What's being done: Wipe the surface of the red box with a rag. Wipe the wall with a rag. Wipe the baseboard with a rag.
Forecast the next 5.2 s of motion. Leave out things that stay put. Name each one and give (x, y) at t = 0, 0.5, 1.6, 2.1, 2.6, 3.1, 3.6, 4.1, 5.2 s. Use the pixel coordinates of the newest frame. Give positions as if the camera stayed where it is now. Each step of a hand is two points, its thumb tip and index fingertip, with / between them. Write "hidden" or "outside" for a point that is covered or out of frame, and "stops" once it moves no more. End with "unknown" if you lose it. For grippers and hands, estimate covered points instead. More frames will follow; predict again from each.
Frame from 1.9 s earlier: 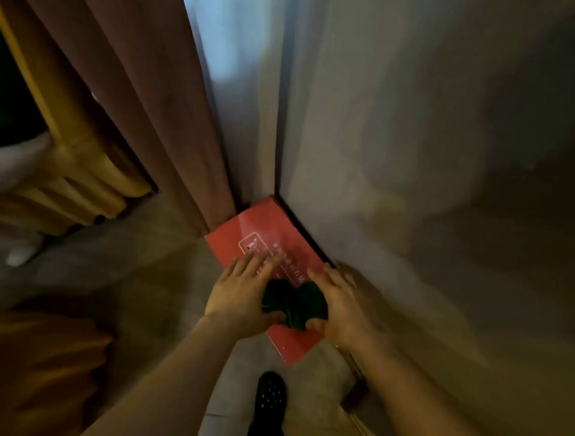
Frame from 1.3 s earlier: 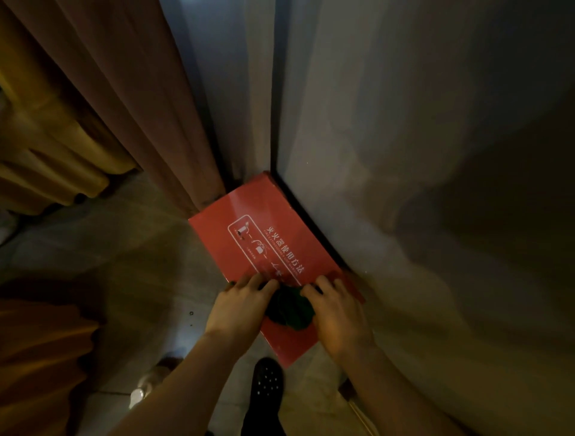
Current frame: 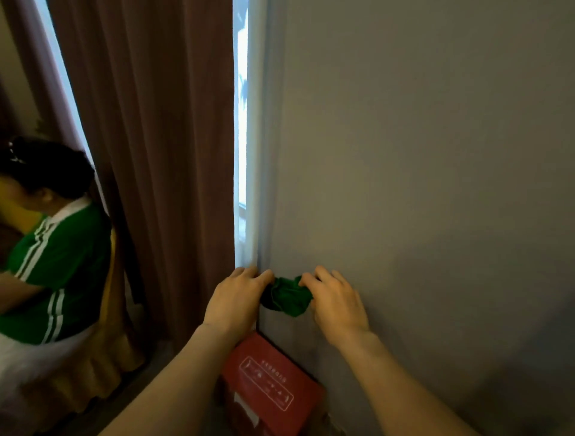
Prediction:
green rag: (288, 296) (355, 256) (466, 353) (405, 372) (381, 435) outside outside outside outside
left hand: (252, 295)/(271, 275) (307, 246)/(327, 228) (412, 335)/(434, 321) (374, 353)/(391, 347) (355, 418)/(371, 410) outside outside outside outside
right hand: (319, 301)/(303, 285) (394, 264)/(372, 238) (499, 369)/(483, 340) (434, 397)/(423, 370) outside/(396, 432) outside outside outside outside

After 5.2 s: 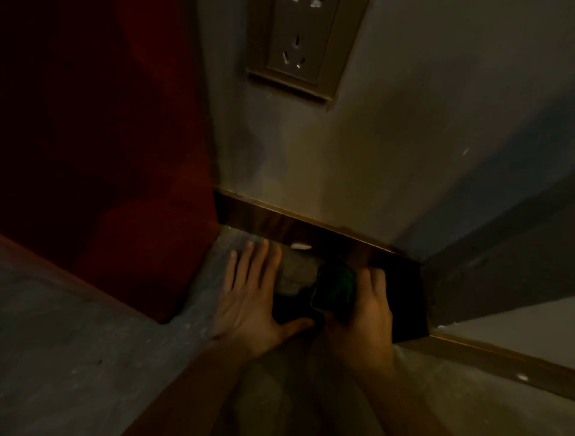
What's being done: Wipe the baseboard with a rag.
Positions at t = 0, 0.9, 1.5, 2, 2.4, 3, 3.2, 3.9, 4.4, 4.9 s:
green rag: (333, 290) (296, 291) (288, 305) (301, 299) (317, 301) (340, 307) (341, 307) (309, 285) (350, 295) (437, 384)
left hand: (314, 318)/(278, 248) (310, 334)/(268, 261) (300, 333)/(251, 265) (309, 324)/(265, 256) (309, 324)/(266, 255) (308, 323)/(267, 257) (309, 323)/(266, 257) (319, 334)/(287, 251) (312, 301)/(324, 267) (380, 359)/(411, 344)
right hand: (324, 312)/(340, 270) (305, 297)/(293, 266) (277, 273)/(276, 267) (296, 267)/(297, 261) (316, 268)/(316, 267) (352, 289)/(343, 278) (364, 295)/(352, 272) (313, 279)/(311, 240) (359, 312)/(363, 278) (444, 402)/(462, 372)

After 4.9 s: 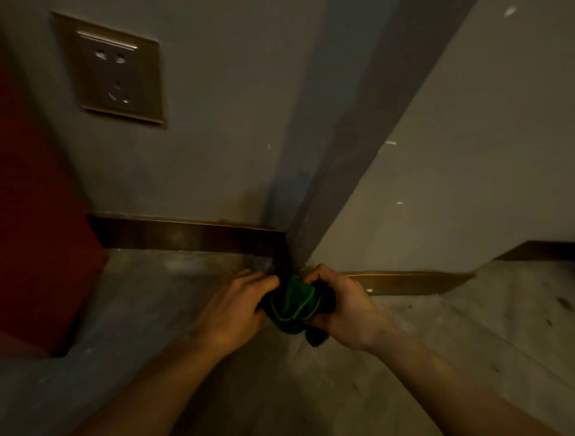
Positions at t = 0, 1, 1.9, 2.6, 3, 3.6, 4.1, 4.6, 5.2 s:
green rag: (297, 306) (381, 336) (365, 319) (370, 308) (413, 305) (417, 327) (428, 319) (505, 332) outside
left hand: (264, 307)/(280, 287) (361, 343)/(368, 310) (380, 364)/(344, 307) (379, 366)/(345, 308) (380, 365)/(346, 305) (412, 373)/(391, 288) (397, 317)/(413, 296) (474, 321)/(494, 297) outside
right hand: (300, 314)/(305, 289) (374, 340)/(381, 317) (376, 335)/(370, 298) (377, 316)/(371, 293) (426, 313)/(432, 291) (415, 327)/(422, 310) (427, 342)/(440, 302) (502, 346)/(522, 318) outside

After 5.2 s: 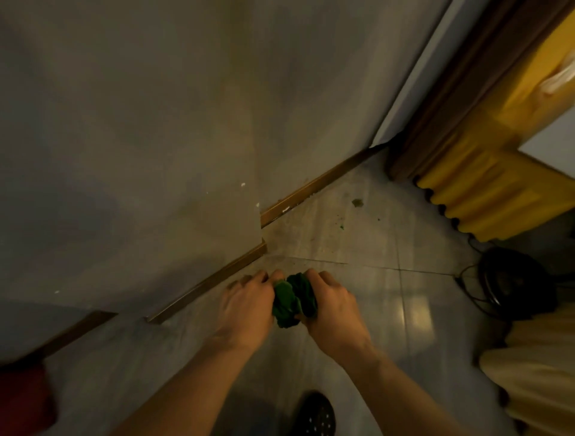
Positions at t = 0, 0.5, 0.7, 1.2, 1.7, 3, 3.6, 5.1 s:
green rag: (294, 299) (365, 226) (357, 213) (344, 181) (351, 182) (301, 222) (295, 218) (305, 207)
left hand: (272, 298)/(281, 270) (343, 229)/(349, 205) (343, 214)/(343, 188) (332, 187)/(331, 166) (344, 191)/(340, 177) (302, 228)/(291, 218) (306, 231)/(280, 219) (306, 232)/(282, 219)
right hand: (298, 311)/(298, 288) (371, 238)/(368, 204) (366, 223)/(361, 191) (354, 190)/(345, 160) (360, 190)/(349, 163) (306, 226)/(299, 213) (303, 221)/(293, 205) (314, 204)/(304, 199)

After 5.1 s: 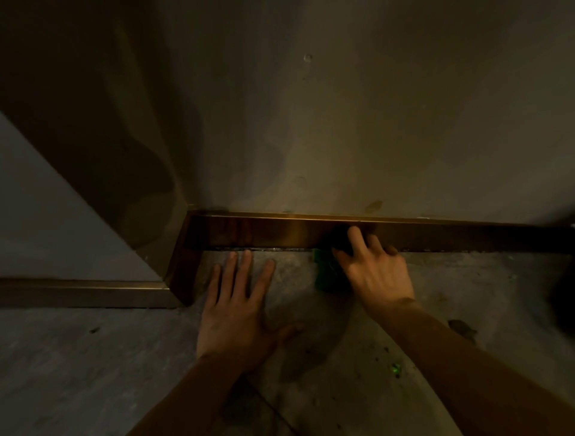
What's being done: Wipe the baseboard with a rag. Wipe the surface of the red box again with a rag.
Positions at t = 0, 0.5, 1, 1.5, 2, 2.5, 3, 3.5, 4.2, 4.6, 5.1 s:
green rag: (335, 267) (373, 264) (368, 284) (333, 291) (320, 287) (319, 315) hidden hidden hidden hidden hidden
left hand: (301, 325)/(270, 259) (302, 325)/(271, 257) (315, 323)/(286, 241) (296, 293)/(317, 256) (294, 294)/(306, 261) (284, 321)/(302, 275) unknown
right hand: (358, 273)/(343, 250) (388, 278)/(389, 245) (380, 272)/(389, 252) (338, 307)/(348, 268) (341, 303)/(339, 272) (345, 327)/(340, 288) unknown

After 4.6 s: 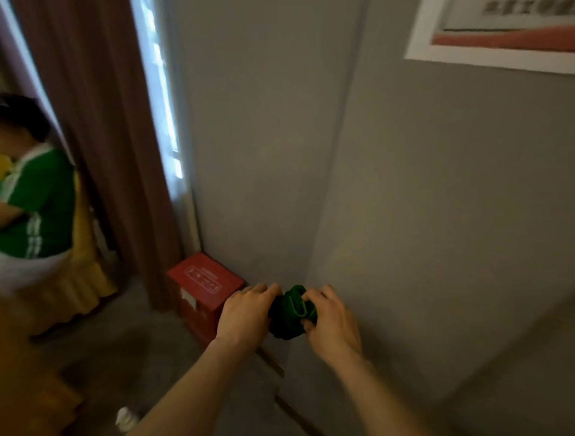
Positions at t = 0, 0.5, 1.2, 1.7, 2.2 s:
green rag: (291, 313) (185, 282) (200, 248) (203, 267) (204, 274)
left hand: (274, 311)/(281, 292) (172, 289)/(173, 269) (189, 253)/(190, 243) (195, 272)/(194, 262) (204, 287)/(195, 267)
right hand: (306, 320)/(300, 300) (199, 286)/(189, 269) (207, 251)/(204, 240) (210, 269)/(206, 262) (205, 283)/(208, 267)

